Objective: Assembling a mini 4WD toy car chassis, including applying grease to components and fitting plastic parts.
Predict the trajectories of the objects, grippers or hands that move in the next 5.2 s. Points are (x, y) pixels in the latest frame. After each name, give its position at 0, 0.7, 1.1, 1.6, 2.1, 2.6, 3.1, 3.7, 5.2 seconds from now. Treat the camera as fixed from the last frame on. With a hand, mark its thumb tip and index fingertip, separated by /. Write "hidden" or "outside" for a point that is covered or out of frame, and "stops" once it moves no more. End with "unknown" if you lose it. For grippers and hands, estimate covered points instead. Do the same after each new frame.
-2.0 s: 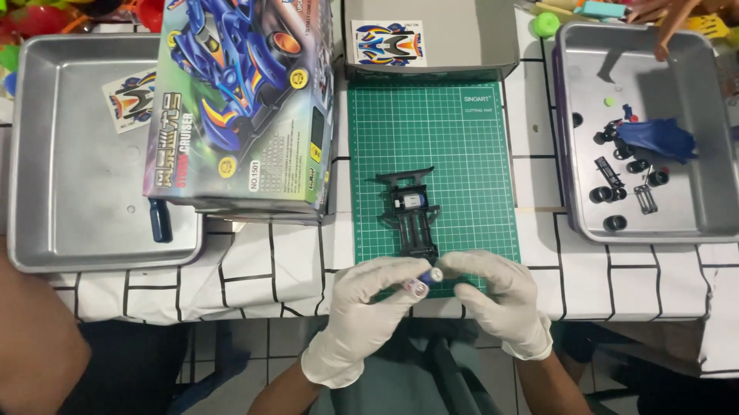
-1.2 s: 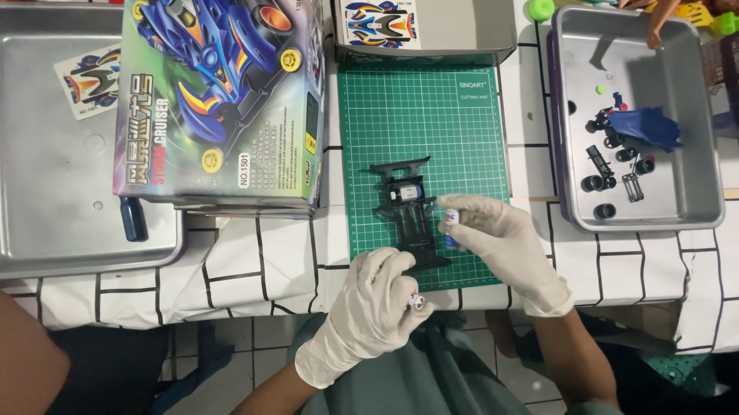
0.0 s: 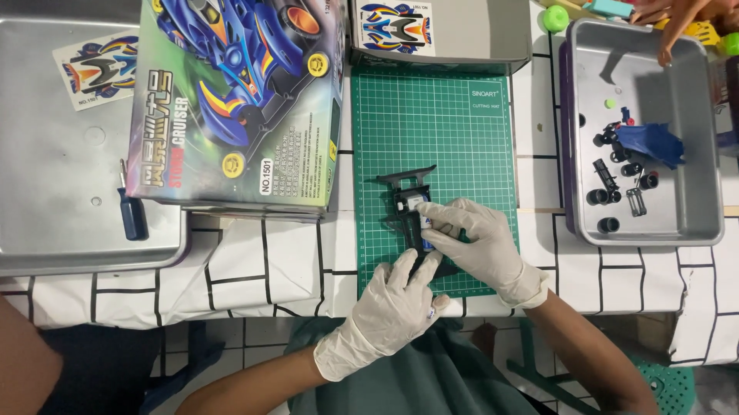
blue and white AA battery: (432, 312) (428, 317) (418, 330) (385, 296) (372, 268) (435, 282) (417, 220) (416, 218) (422, 237)
left hand: (441, 287)/(412, 296) (437, 282)/(423, 286) (427, 285)/(413, 303) (404, 272)/(382, 292) (382, 285)/(377, 261) (425, 291)/(412, 236) (405, 269)/(390, 268) (399, 271)/(396, 261) (424, 310)/(416, 292)
right hand: (425, 232)/(422, 209) (423, 238)/(420, 219) (426, 238)/(421, 228) (448, 258)/(435, 245) (476, 250)/(465, 237) (444, 285)/(450, 282) (420, 246)/(416, 234) (418, 240)/(417, 240) (436, 281)/(446, 262)

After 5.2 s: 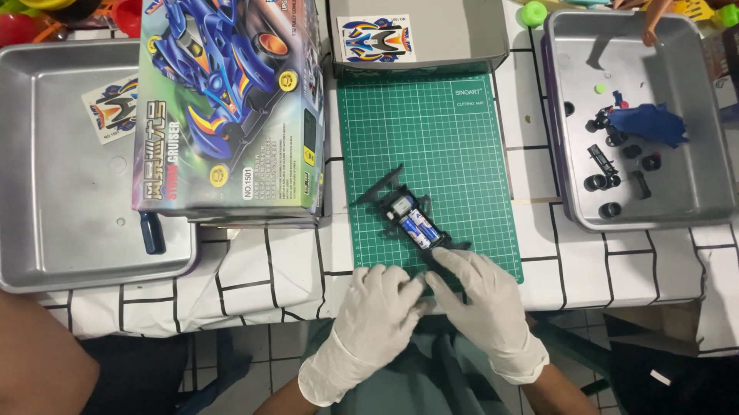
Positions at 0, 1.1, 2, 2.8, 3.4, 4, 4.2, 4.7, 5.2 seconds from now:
black toy car chassis: (413, 224) (401, 234) (400, 232) (398, 230) (398, 230) (396, 229) (399, 223) (416, 218) (419, 215)
blue and white AA battery: (424, 226) (394, 232) (392, 226) (391, 225) (391, 226) (389, 227) (393, 221) (407, 212) (419, 226)
blue and white AA battery: (415, 233) (405, 231) (402, 222) (401, 222) (401, 222) (399, 223) (403, 218) (417, 212) (429, 221)
left hand: (421, 304)/(413, 287) (389, 210)/(391, 202) (386, 207)/(394, 203) (382, 209)/(390, 204) (382, 209)/(388, 204) (380, 207)/(387, 203) (380, 203)/(389, 200) (392, 190)/(401, 194) (407, 185)/(408, 192)
right hand: (430, 274)/(438, 254) (414, 195)/(417, 170) (399, 224)/(392, 199) (402, 222)/(396, 204) (402, 221)/(395, 205) (400, 219)/(393, 193) (411, 219)/(423, 179) (411, 221)/(411, 193) (425, 222)/(423, 209)

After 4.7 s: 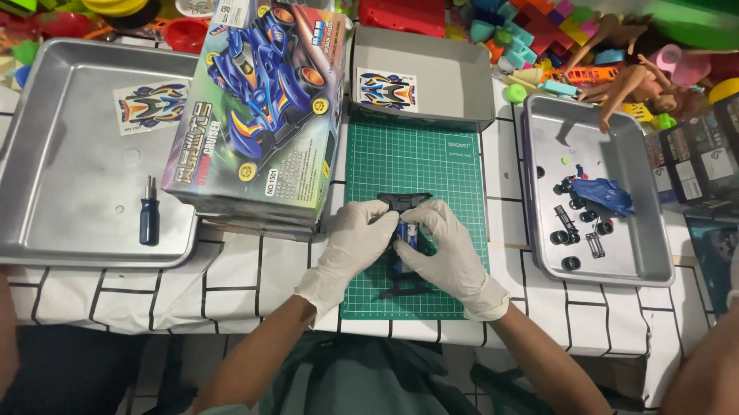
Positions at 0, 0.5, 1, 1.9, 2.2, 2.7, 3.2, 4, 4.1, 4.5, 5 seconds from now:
black toy car chassis: (405, 246) (408, 244) (422, 242) (422, 242) (422, 242) (422, 242) (426, 248) (417, 257) (420, 262) (427, 260) (419, 235)
blue and white AA battery: (403, 233) (415, 244) (434, 249) (119, 211) (138, 219) stops
blue and white AA battery: (412, 234) (423, 241) (441, 243) (134, 214) (163, 221) stops
blue car body shell: (603, 194) (603, 194) (603, 194) (603, 194) (603, 194) (604, 196) (611, 191) (642, 217) (637, 223) (617, 216) (621, 202)
left hand: (388, 217)/(395, 222) (402, 213)/(401, 220) (440, 267)/(423, 227) (110, 221)/(90, 221) (131, 220)/(88, 232) (389, 308)/(377, 288) (413, 313)/(404, 293) (383, 257)/(375, 216) (384, 263)/(368, 215) (388, 264)/(387, 242) (387, 233)/(385, 205)
right hand: (402, 245)/(406, 220) (416, 247)/(416, 234) (431, 249)/(433, 229) (464, 205)/(457, 195) (478, 211)/(468, 198) (636, 225)/(630, 196) (636, 212)/(636, 207) (683, 223)/(680, 216) (677, 226)/(684, 220) (634, 229)/(655, 227) (577, 229)/(581, 222)

